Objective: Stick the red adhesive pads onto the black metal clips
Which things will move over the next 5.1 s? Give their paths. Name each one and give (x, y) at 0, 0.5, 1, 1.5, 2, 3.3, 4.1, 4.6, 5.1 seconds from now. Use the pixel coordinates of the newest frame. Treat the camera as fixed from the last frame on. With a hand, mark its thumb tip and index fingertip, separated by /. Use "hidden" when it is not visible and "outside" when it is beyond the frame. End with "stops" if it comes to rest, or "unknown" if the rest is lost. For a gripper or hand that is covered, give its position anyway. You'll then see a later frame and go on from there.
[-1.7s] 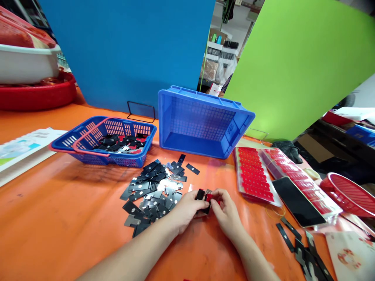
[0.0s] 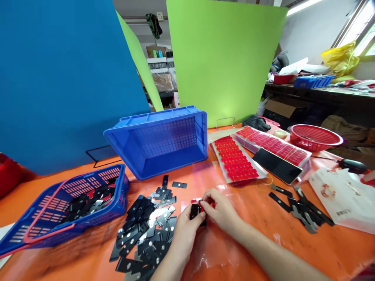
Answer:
bunch of black metal clips: (198, 213) (198, 213) (199, 213) (198, 212) (178, 215) (199, 219) (213, 228) (199, 216) (192, 212)
left hand: (205, 212)/(204, 208) (206, 211)/(205, 207) (208, 211)/(206, 205) (206, 210)/(204, 206) (175, 204)/(178, 200) (204, 213)/(207, 214) (212, 231)/(220, 235) (202, 212)/(206, 212) (198, 204)/(201, 201)
right hand: (205, 202)/(204, 203) (205, 202)/(204, 203) (201, 204)/(201, 197) (206, 195)/(203, 201) (199, 201)/(196, 204) (192, 191)/(185, 192) (174, 196)/(171, 197) (215, 206)/(210, 203) (212, 199)/(209, 198)

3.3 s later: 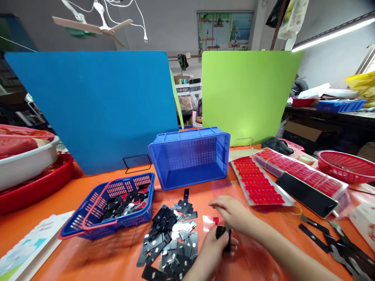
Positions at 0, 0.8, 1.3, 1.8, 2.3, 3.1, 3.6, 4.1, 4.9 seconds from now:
bunch of black metal clips: (223, 237) (238, 250) (223, 233) (217, 228) stops
left hand: (229, 231)/(231, 233) (237, 252)/(246, 260) (227, 229)/(230, 231) (222, 220)/(225, 219) stops
right hand: (218, 206)/(210, 206) (198, 208)/(195, 209) (238, 226)/(233, 223) (235, 219)/(231, 217) (230, 216)/(229, 217) (231, 218)/(230, 216) (230, 215)/(230, 218) (233, 220)/(233, 224) (231, 222)/(230, 225)

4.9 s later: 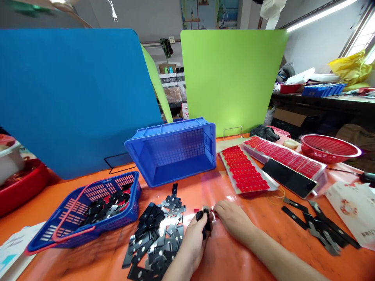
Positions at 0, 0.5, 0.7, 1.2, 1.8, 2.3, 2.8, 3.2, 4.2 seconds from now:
red adhesive pad: (214, 212) (218, 205) (216, 207) (211, 214) (211, 214) (211, 214) (211, 214) (210, 215) (212, 211)
left hand: (206, 213)/(209, 211) (205, 212)/(208, 211) (210, 215)/(212, 214) (215, 225)/(214, 214) (215, 226)/(215, 217) (214, 226)/(214, 216) (214, 226)/(213, 216) (214, 225)/(212, 219) (217, 216)/(216, 217)
right hand: (218, 213)/(217, 216) (223, 204)/(221, 207) (219, 208)/(219, 207) (216, 215)/(214, 213) (215, 215)/(214, 213) (215, 215)/(214, 214) (216, 216)/(214, 215) (217, 218)/(213, 216) (218, 216)/(213, 213)

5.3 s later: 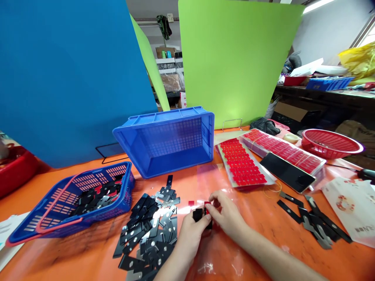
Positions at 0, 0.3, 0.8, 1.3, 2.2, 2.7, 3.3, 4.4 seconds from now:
bunch of black metal clips: (202, 216) (204, 217) (154, 210) hidden hidden hidden hidden hidden
black metal clip: hidden hidden hidden (152, 212) (198, 207) (218, 212) (189, 203) (182, 208)
left hand: (212, 213)/(212, 213) (214, 216)/(213, 213) (161, 198)/(163, 194) (147, 195)/(150, 184) (204, 208)/(197, 204) (213, 217)/(214, 215) (190, 203)/(191, 201) (182, 204)/(184, 205)
right hand: (210, 206)/(210, 200) (209, 201)/(209, 208) (211, 205)/(210, 212) (213, 209)/(212, 216) (209, 214)/(211, 222) (221, 193)/(222, 204) (210, 215)/(205, 206) (199, 227)/(199, 225)

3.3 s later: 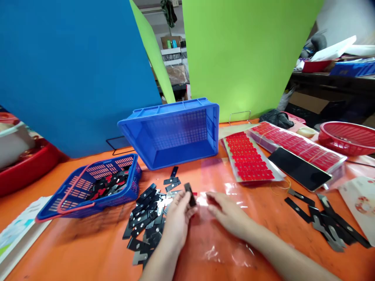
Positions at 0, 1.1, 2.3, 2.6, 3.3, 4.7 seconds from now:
black metal clip: (190, 195) (185, 200) (185, 201) (194, 204) (201, 207) (203, 207)
red adhesive pad: (192, 213) (192, 213) (194, 215) (203, 202) stops
left hand: (192, 195)/(192, 193) (184, 195)/(186, 196) (185, 195)/(187, 197) (194, 199)/(199, 199) (204, 212)/(206, 196) (204, 212)/(207, 198)
right hand: (211, 207)/(206, 199) (201, 218)/(200, 216) (200, 212)/(198, 214) (207, 203)/(207, 198) stops

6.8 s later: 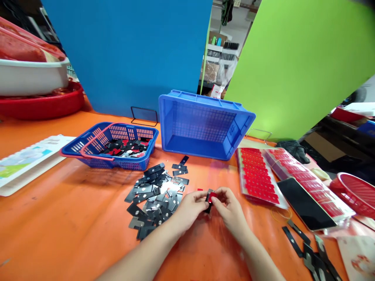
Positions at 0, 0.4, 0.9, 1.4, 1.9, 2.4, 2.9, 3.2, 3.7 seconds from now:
left hand: (211, 203)/(215, 193) (211, 204)/(214, 193) (210, 204)/(214, 193) (210, 204)/(214, 193) (211, 205)/(214, 195) (210, 206)/(213, 194) (214, 203)/(212, 199) stops

